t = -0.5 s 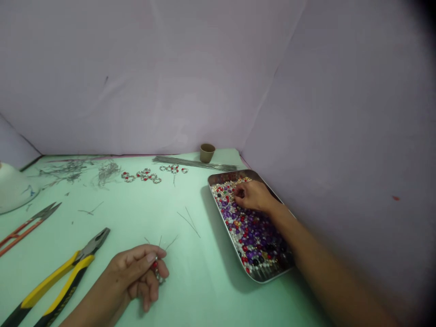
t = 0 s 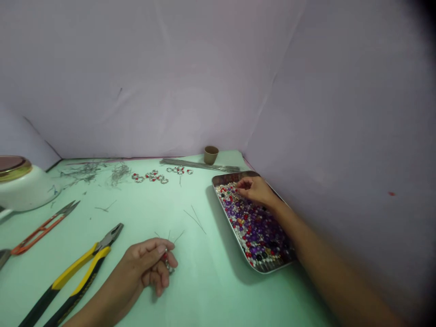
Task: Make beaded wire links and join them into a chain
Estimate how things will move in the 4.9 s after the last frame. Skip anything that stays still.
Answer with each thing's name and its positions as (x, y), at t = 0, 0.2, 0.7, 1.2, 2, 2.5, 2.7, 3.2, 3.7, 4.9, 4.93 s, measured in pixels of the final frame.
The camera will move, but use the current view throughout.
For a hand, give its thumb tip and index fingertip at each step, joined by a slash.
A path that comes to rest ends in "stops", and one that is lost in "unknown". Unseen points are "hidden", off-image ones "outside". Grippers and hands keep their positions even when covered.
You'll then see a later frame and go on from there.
beaded wire chain: (166, 260) (166, 263) (155, 295) (158, 300) (154, 304) (155, 305) (155, 303) (155, 305) (155, 306) (157, 290) (156, 290)
small pearl bead: (237, 189) (240, 179) (180, 233) (166, 256) (164, 265) (166, 266) (167, 263) (168, 262) (168, 264) (160, 270) (161, 270)
left hand: (169, 245)/(174, 250) (168, 247)/(174, 253) (164, 268)/(168, 276) (163, 276)/(170, 285) (160, 277)/(167, 292) (161, 278)/(171, 285) (161, 278)/(173, 283) (162, 279)/(169, 290) (162, 280)/(170, 291) (160, 274)/(163, 281) (161, 275)/(163, 280)
right hand: (239, 190)/(237, 189) (242, 180)/(240, 178) (182, 235)/(183, 224) (168, 259)/(168, 248) (166, 267)/(167, 256) (165, 272)/(166, 259) (166, 270)/(166, 255) (167, 267)/(169, 257) (166, 271)/(167, 258) (176, 243)/(174, 240) (179, 239)/(178, 236)

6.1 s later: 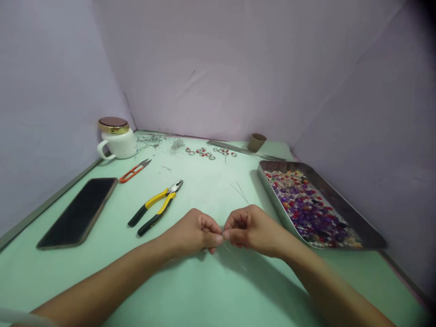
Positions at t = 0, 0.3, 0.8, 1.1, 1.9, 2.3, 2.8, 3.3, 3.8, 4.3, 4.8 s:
beaded wire chain: (221, 238) (209, 227) (215, 218) (217, 221) (217, 221) (221, 227) (226, 237) (219, 230) (217, 225) stops
left hand: (224, 241)/(224, 246) (219, 218)/(219, 224) (217, 214)/(217, 220) (219, 220)/(219, 226) (222, 223)/(216, 234) (223, 236)/(218, 247) (224, 245)/(219, 256) (224, 236)/(220, 248) (221, 235)/(220, 243) (223, 220)/(219, 228) (217, 222)/(213, 233)
right hand: (223, 236)/(227, 239) (233, 198)/(224, 197) (222, 213)/(221, 213) (223, 215)/(227, 216) (226, 217)/(225, 220) (225, 224)/(227, 229) (222, 231)/(228, 231) (224, 215)/(221, 211) (219, 223)/(219, 227) (229, 212)/(231, 221) (219, 215)/(223, 223)

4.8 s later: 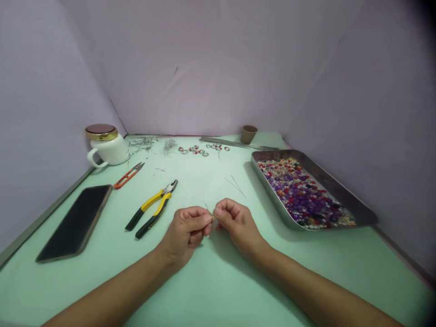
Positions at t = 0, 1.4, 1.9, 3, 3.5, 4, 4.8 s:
left hand: (211, 216)/(207, 228) (211, 212)/(206, 220) (212, 218)/(208, 225) (214, 217)/(210, 224) (215, 219)/(211, 226) (211, 217)/(208, 225) (210, 210)/(207, 218)
right hand: (212, 209)/(217, 218) (218, 215)/(218, 222) (218, 208)/(217, 212) (231, 211)/(220, 216) (229, 218)/(225, 223) (233, 227)/(223, 230) (219, 206)/(216, 206)

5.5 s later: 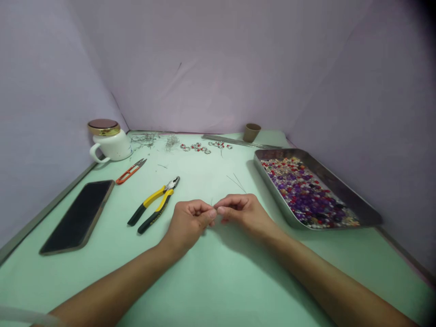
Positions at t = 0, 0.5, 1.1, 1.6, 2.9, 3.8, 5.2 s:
beaded wire chain: (214, 212) (217, 211) (212, 216) (208, 223) (215, 205) (215, 202) (213, 200)
small pearl bead: hidden (219, 209) (214, 216) (209, 225) (213, 216) hidden (213, 210)
left hand: (218, 211)/(216, 221) (217, 212)/(216, 226) (206, 218)/(210, 226) (203, 223)/(212, 220) (207, 214)/(210, 225) (210, 215)/(210, 221) (211, 216)/(210, 216)
right hand: (216, 210)/(215, 211) (219, 206)/(222, 209) (220, 206)/(219, 200) (209, 229)/(210, 229) (212, 215)/(213, 214) (214, 213)/(214, 213) (214, 210)/(214, 213)

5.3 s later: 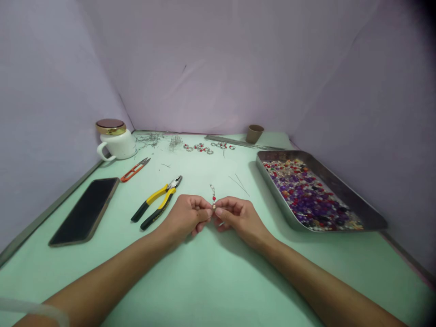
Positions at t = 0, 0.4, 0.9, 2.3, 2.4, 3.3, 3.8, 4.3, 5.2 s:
beaded wire chain: (214, 198) (214, 200) (210, 204) (213, 215) (214, 215) (214, 209) (215, 206) (211, 206) (210, 205)
small pearl bead: (214, 206) (213, 209) (211, 212) (212, 222) (212, 222) (213, 216) (214, 219) (215, 223) (210, 219)
left hand: (213, 213)/(211, 214) (212, 207)/(212, 206) (210, 208)/(209, 210) (213, 209)/(212, 216) (212, 210)/(212, 216) (214, 214)/(214, 213) (217, 213)/(215, 213) (216, 205)/(211, 208) (216, 205)/(211, 206)
right hand: (214, 210)/(214, 210) (213, 210)/(216, 211) (213, 216)/(214, 217) (214, 210)/(217, 214) (214, 210)/(216, 215) (215, 213)/(218, 204) (215, 211)/(219, 202) (220, 202)/(218, 210) (214, 217)/(217, 226)

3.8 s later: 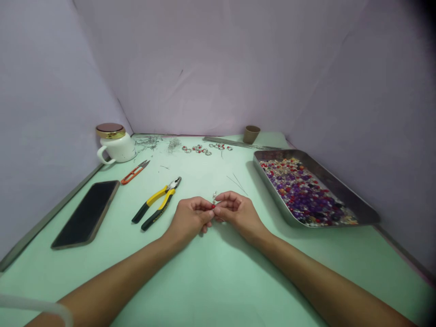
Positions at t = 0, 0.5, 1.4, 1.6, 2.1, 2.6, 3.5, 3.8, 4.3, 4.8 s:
beaded wire chain: (213, 205) (210, 205) (209, 204) (209, 204) (209, 205) (212, 204) (214, 210) stops
right hand: (214, 210)/(217, 201) (218, 201)/(217, 209) (212, 216)/(216, 224) (212, 218)/(213, 225) (210, 224)/(215, 234) (216, 209)/(215, 213) (213, 209)/(214, 210) (213, 210)/(215, 212) (212, 212)/(214, 215) (213, 208)/(215, 211)

